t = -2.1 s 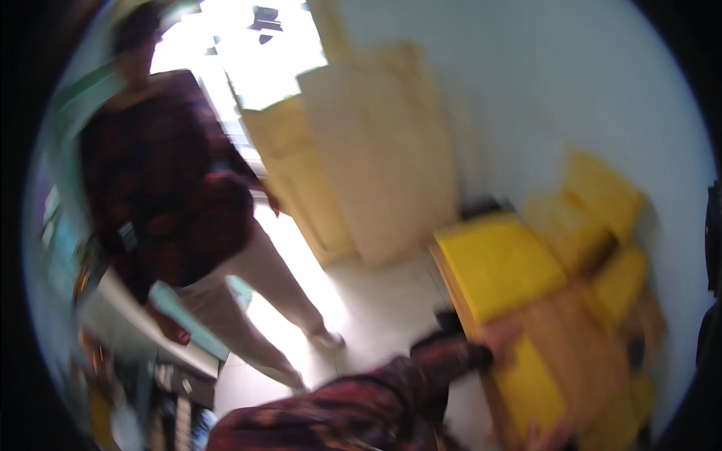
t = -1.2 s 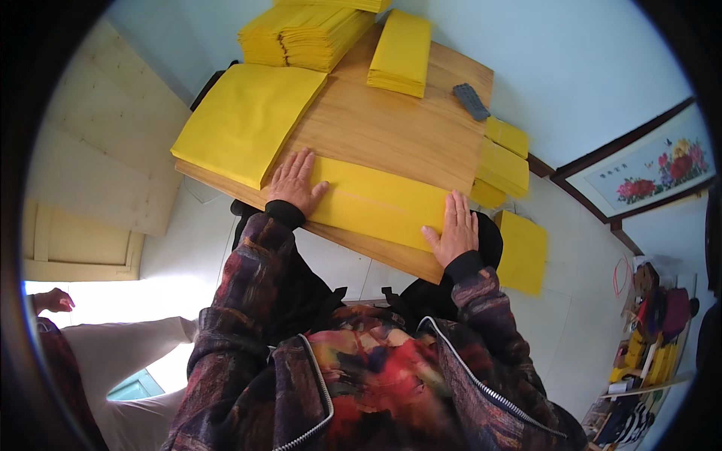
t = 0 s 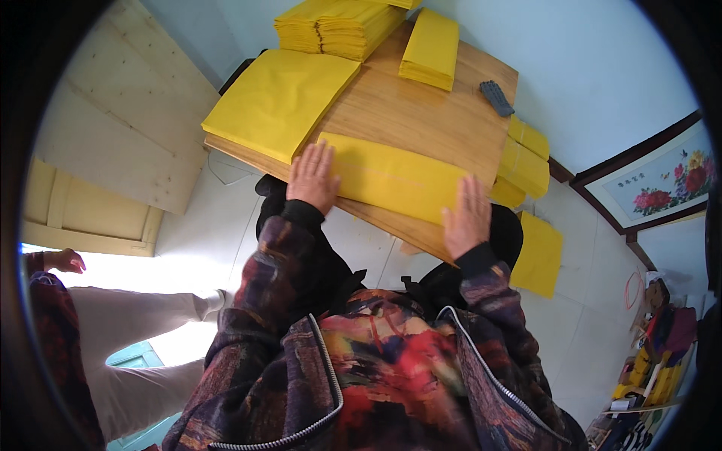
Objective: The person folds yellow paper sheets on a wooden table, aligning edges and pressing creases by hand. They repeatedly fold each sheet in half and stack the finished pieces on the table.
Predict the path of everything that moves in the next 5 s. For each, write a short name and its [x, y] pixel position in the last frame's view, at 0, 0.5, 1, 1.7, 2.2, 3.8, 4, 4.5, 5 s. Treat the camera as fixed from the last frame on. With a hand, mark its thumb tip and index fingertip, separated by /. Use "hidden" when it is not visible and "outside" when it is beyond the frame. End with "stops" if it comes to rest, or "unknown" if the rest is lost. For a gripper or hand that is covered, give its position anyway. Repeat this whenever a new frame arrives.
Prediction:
folded yellow paper sheet: [393, 183] [389, 180] [384, 176] [398, 176] [408, 195] [391, 184] [388, 185] [388, 187] [393, 181]
left hand: [343, 181]/[336, 151] [352, 188]/[344, 161] [377, 175]/[377, 148] [354, 168]/[334, 143] [329, 251]/[327, 248] [334, 196]/[320, 173] [384, 189]/[380, 163] [353, 192]/[334, 162] [344, 184]/[320, 158]
right hand: [440, 213]/[458, 180] [434, 214]/[451, 181] [382, 181]/[392, 153] [488, 203]/[503, 188] [435, 256]/[440, 242] [406, 212]/[408, 186] [386, 183]/[387, 159] [383, 192]/[390, 161] [437, 174]/[456, 151]

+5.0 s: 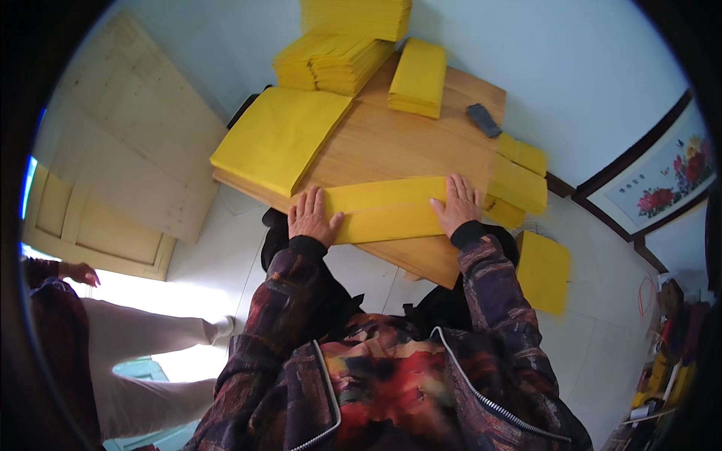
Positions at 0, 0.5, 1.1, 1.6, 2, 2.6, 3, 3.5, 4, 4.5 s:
folded yellow paper sheet: [387, 210] [395, 204] [397, 202] [396, 201] [398, 200] [395, 205] [400, 206] [396, 198] [399, 198] [396, 225]
left hand: [341, 215]/[318, 190] [383, 210]/[371, 183] [361, 211]/[345, 183] [373, 222]/[355, 186] [346, 226]/[335, 187] [372, 205]/[368, 179] [352, 203]/[345, 176] [366, 239]/[368, 213] [354, 196]/[347, 171] [341, 241]/[332, 239]
right hand: [429, 201]/[447, 176] [385, 212]/[388, 186] [413, 220]/[427, 187] [393, 225]/[406, 190] [445, 223]/[463, 193] [396, 208]/[401, 178] [439, 208]/[452, 179] [380, 268]/[379, 243] [389, 286]/[387, 274] [392, 288]/[391, 254]

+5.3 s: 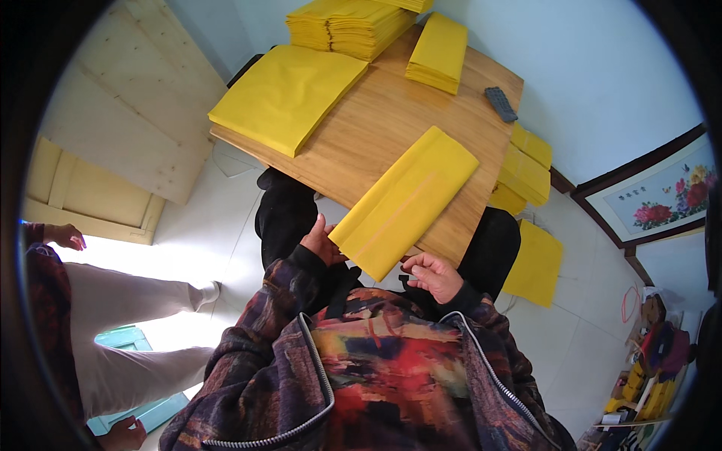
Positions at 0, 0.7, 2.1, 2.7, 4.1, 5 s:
folded yellow paper sheet: [404, 202] [412, 209] [402, 191] [398, 180] [410, 171] [439, 46]
left hand: [319, 212]/[351, 224] [367, 250]/[377, 234] [349, 222]/[352, 201] [342, 152]/[347, 134] [381, 212]/[389, 192] [423, 51]/[426, 51]
right hand: [412, 270]/[403, 266] [413, 244]/[412, 224] [381, 246]/[389, 214] [457, 200]/[464, 181] [434, 211]/[431, 198] [453, 62]/[452, 62]

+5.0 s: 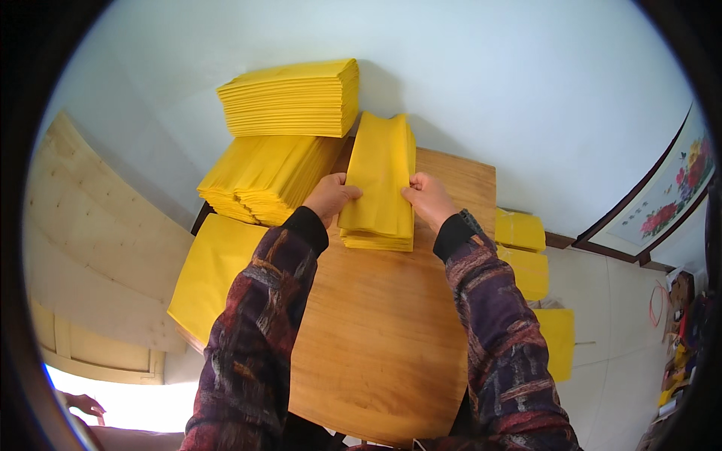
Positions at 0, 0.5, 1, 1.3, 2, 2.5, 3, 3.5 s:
left hand: [360, 190]/[365, 185] [357, 198]/[351, 184] [379, 204]/[367, 181] [381, 212]/[362, 183] [303, 425]/[303, 420] [327, 431]/[325, 419] [333, 432]/[330, 421] [308, 413]/[306, 408]
right hand: [402, 190]/[401, 187] [401, 195]/[405, 190] [406, 195]/[415, 188] [427, 233]/[431, 223] [337, 379]/[339, 376] [532, 327]/[532, 325] [475, 230]/[476, 227] [389, 296]/[397, 293]

